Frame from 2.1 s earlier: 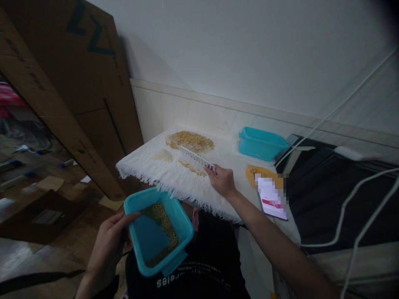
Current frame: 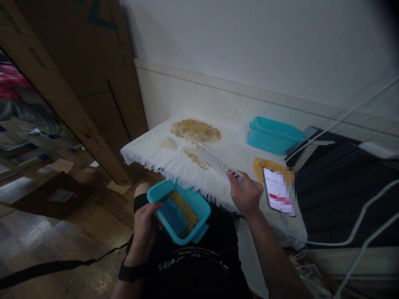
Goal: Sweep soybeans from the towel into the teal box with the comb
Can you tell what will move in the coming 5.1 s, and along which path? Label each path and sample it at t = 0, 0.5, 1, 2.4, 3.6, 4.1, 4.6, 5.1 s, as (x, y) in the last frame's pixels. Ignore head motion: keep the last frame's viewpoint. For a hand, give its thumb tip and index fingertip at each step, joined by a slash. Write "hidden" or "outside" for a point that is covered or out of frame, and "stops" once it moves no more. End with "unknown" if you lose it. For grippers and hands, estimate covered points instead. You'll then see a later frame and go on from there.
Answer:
teal plastic box: (179, 212) (174, 207) stops
white plastic comb: (219, 164) (219, 165) (218, 168) (217, 172) (214, 173) (213, 169) (206, 166) (204, 168)
small batch of soybeans: (196, 159) (196, 160) (194, 161) (193, 164) (192, 166) (193, 168) (193, 173) (192, 174)
right hand: (229, 175)/(230, 173) (229, 177)/(229, 175) (229, 178)/(229, 177) (229, 180)/(230, 183) (225, 181)/(227, 182) (223, 176)/(225, 178) (217, 175)/(220, 179) (215, 177)/(217, 179)

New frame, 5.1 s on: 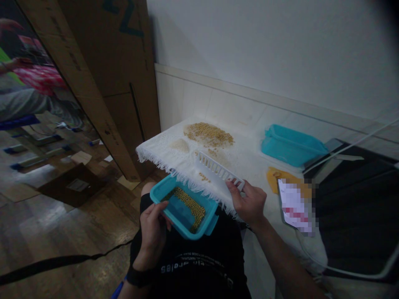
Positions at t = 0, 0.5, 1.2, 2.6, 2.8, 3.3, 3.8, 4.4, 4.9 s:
white plastic comb: (217, 172) (218, 178) (236, 178) (218, 172) (219, 172) (212, 173) (224, 172) (222, 154) (215, 151)
small batch of soybeans: (204, 177) (205, 171) (207, 163) (205, 177) (204, 177) (202, 180) (196, 154) (196, 154) (201, 160)
right hand: (229, 183)/(229, 185) (233, 188)/(233, 188) (246, 187)/(247, 191) (229, 182)/(230, 189) (230, 182)/(230, 188) (222, 187)/(221, 189) (235, 177)/(234, 180) (234, 154)/(235, 156) (225, 154)/(225, 158)

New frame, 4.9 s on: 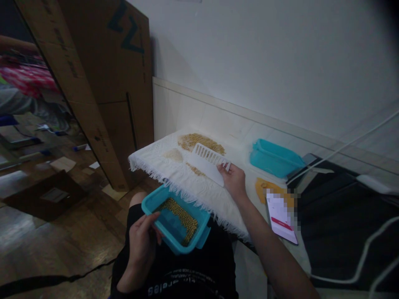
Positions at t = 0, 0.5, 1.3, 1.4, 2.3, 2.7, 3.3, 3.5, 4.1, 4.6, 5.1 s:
teal plastic box: (176, 218) (177, 219) (177, 219) (177, 219) (176, 219) (173, 217) (172, 216) (171, 216) (171, 216) (171, 216) (167, 214)
white plastic comb: (208, 163) (207, 168) (206, 172) (207, 172) (217, 181) (215, 187) (216, 188) (215, 187) (211, 189) (213, 182) (210, 183)
small batch of soybeans: (195, 171) (190, 174) (190, 177) (190, 178) (188, 178) (187, 178) (186, 179) (186, 179) (184, 180) (184, 176) (182, 177)
left hand: (160, 212)/(158, 228) (159, 212)/(158, 229) (160, 212)/(159, 228) (160, 212)/(159, 228) (159, 212)/(158, 228) (156, 212)/(156, 228) (155, 211)/(154, 227) (155, 210)/(154, 227) (154, 211)/(153, 226) (153, 211)/(152, 226) (150, 211)/(148, 227)
right hand: (218, 165)/(218, 169) (216, 172)/(215, 176) (216, 177)/(215, 179) (217, 177)/(216, 179) (227, 188)/(226, 190) (226, 194)/(225, 197) (227, 198)/(227, 203) (227, 197)/(226, 202) (222, 198)/(220, 201) (223, 190)/(223, 193) (221, 192)/(221, 196)

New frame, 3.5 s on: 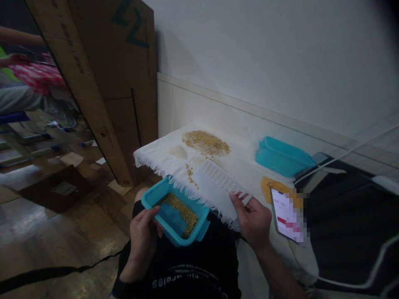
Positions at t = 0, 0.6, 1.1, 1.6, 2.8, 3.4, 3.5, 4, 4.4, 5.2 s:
teal plastic box: (176, 212) (176, 212) (175, 212) (172, 210) (173, 211) (173, 211) (172, 210) (169, 209) (166, 208) (166, 208)
white plastic comb: (220, 184) (216, 186) (218, 179) (215, 181) (209, 179) (217, 181) (217, 179) (213, 174) (213, 176) (210, 178)
left hand: (159, 206)/(158, 222) (159, 206)/(158, 221) (157, 206)/(156, 221) (155, 206)/(153, 221) (156, 206)/(154, 221) (155, 206)/(154, 222) (155, 206)/(154, 222) (153, 204)/(151, 219) (149, 204)/(147, 219) (149, 203)/(148, 218)
right hand: (233, 195)/(232, 200) (227, 196)/(225, 199) (229, 188)/(228, 191) (227, 190)/(226, 193) (220, 188)/(220, 191) (226, 186)/(225, 193) (228, 183)/(227, 189) (222, 181)/(223, 188) (222, 183)/(222, 190) (220, 185)/(220, 191)

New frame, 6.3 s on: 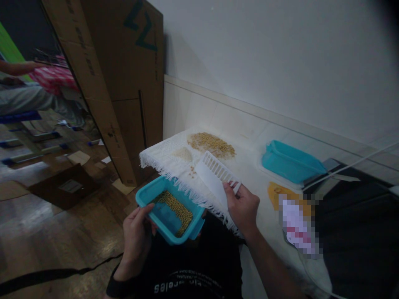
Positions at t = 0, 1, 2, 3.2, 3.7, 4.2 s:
teal plastic box: (170, 210) (170, 209) (169, 208) (164, 201) (169, 207) (175, 209)
white plastic comb: (217, 175) (209, 174) (211, 169) (192, 176) (233, 160) (225, 159)
left hand: (154, 205)/(152, 220) (152, 203)/(150, 218) (153, 201)/(151, 216) (149, 195)/(146, 207) (154, 199)/(151, 211) (159, 200)/(156, 214)
right hand: (225, 183)/(225, 189) (217, 183)/(216, 185) (218, 174)/(218, 179) (203, 182)/(203, 187) (243, 163)/(242, 165) (235, 160)/(234, 163)

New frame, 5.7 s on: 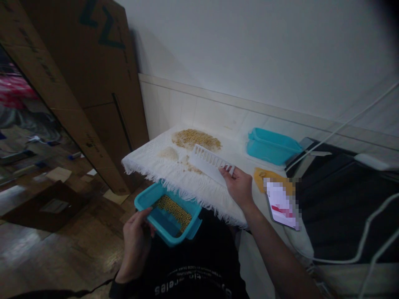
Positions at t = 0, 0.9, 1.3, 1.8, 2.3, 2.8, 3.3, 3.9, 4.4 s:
white plastic comb: (210, 164) (210, 167) (212, 166) (211, 168) (209, 169) (209, 169) (208, 171) (207, 171) (217, 172)
right hand: (221, 169)/(221, 174) (221, 171)/(222, 175) (223, 170)/(223, 175) (223, 171)/(223, 174) (220, 171)/(221, 175) (220, 172)/(220, 175) (220, 172)/(220, 176) (219, 173)/(219, 177) (228, 174)/(229, 179)

